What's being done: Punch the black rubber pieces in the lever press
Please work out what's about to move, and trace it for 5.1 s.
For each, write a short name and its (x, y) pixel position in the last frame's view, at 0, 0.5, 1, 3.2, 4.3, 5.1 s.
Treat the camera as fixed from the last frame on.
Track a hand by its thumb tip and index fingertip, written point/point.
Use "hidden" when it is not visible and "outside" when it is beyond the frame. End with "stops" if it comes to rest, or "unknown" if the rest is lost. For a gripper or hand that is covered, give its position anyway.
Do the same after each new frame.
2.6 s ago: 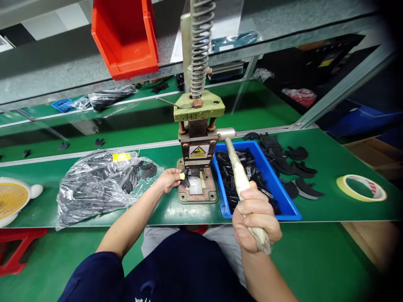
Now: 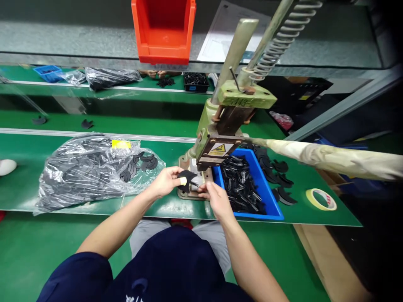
curved black rubber piece: (188, 177) (198, 202) (201, 209) hidden hidden hidden
left hand: (190, 183)/(187, 177) (196, 203)/(203, 203) (198, 209)/(205, 211) (128, 123)/(124, 121) (194, 208)/(198, 210) (194, 209)/(201, 207)
right hand: (208, 182)/(203, 187) (197, 205)/(190, 208) (195, 211)/(191, 215) (244, 186)/(250, 186) (202, 214)/(207, 207) (203, 209)/(200, 206)

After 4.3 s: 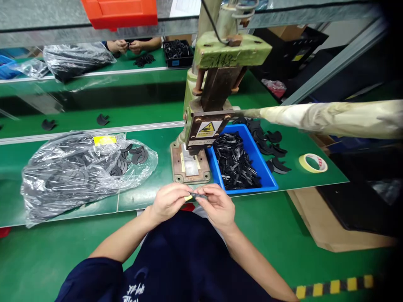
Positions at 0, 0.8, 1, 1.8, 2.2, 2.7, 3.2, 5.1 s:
tape-wrapped press lever: (324, 117) (324, 117) (324, 117) (324, 117) (375, 116) (249, 166) (248, 163) hidden
small black plastic strip: (198, 195) (196, 198) (198, 201) (186, 155) (187, 156) hidden hidden hidden
left hand: (188, 196)/(192, 197) (188, 197)/(195, 193) (191, 200)/(197, 200) (181, 160)/(185, 161) (180, 162)/(187, 160) (180, 164)/(188, 162) (146, 160)/(144, 158) (141, 164)/(144, 159)
right hand: (198, 200)/(202, 192) (198, 196)/(195, 192) (198, 195)/(195, 195) (253, 173)/(248, 176) unknown

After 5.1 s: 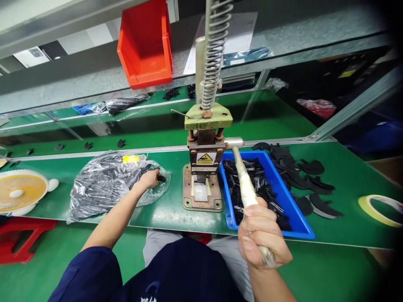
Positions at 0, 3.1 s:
curved black rubber piece: (161, 178) (183, 183)

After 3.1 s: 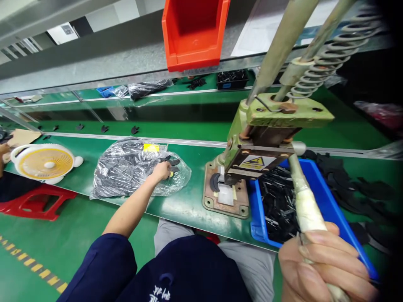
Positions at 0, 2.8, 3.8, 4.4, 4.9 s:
tape-wrapped press lever: (311, 218) (313, 215) outside stops
curved black rubber piece: (173, 169) (223, 180) (211, 196) (221, 222) (216, 203)
left hand: (168, 174)/(170, 171) (221, 183)/(216, 176) (211, 201)/(215, 194) (218, 221)/(228, 229) (210, 205)/(211, 198)
right hand: (300, 257)/(316, 277) (321, 274)/(333, 279) unknown

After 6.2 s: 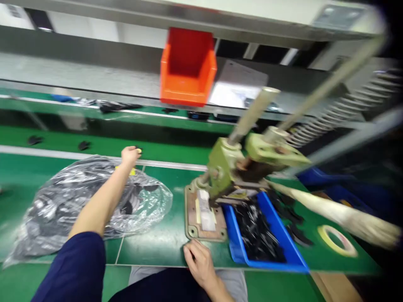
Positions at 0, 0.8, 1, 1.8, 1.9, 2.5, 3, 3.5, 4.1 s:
small black plastic strip: hidden hidden hidden (235, 261) (229, 262) (221, 259) (221, 248) (222, 261) (213, 226)
left hand: (140, 147)/(138, 147) (184, 215)/(175, 206) (197, 226)/(189, 218) (223, 264)/(225, 263) (218, 262)/(223, 264) (207, 259)/(215, 259) (207, 248)/(213, 245) (214, 263)/(222, 266) (207, 227)/(209, 229)
right hand: (185, 249)/(182, 256) (244, 220)/(245, 215) (258, 223)/(258, 220) (233, 264)/(231, 258) (229, 265)/(227, 258) (219, 266)/(220, 257) (221, 251)/(216, 248) (225, 261)/(220, 260) (237, 250)/(230, 251)

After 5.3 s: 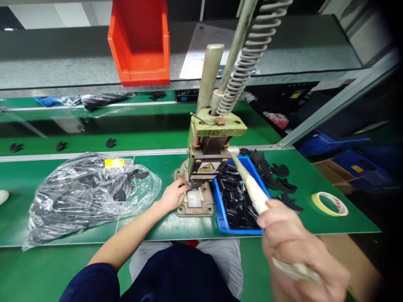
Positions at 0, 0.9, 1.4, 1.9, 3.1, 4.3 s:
tape-wrapped press lever: (261, 201) (251, 202) (247, 203) stops
curved black rubber piece: hidden (145, 176) (146, 173) (185, 192) stops
left hand: (181, 192)/(190, 190) (141, 180)/(144, 177) (148, 179)/(148, 179) (190, 188)/(183, 186) (188, 190)/(184, 186) (187, 187)/(186, 184)

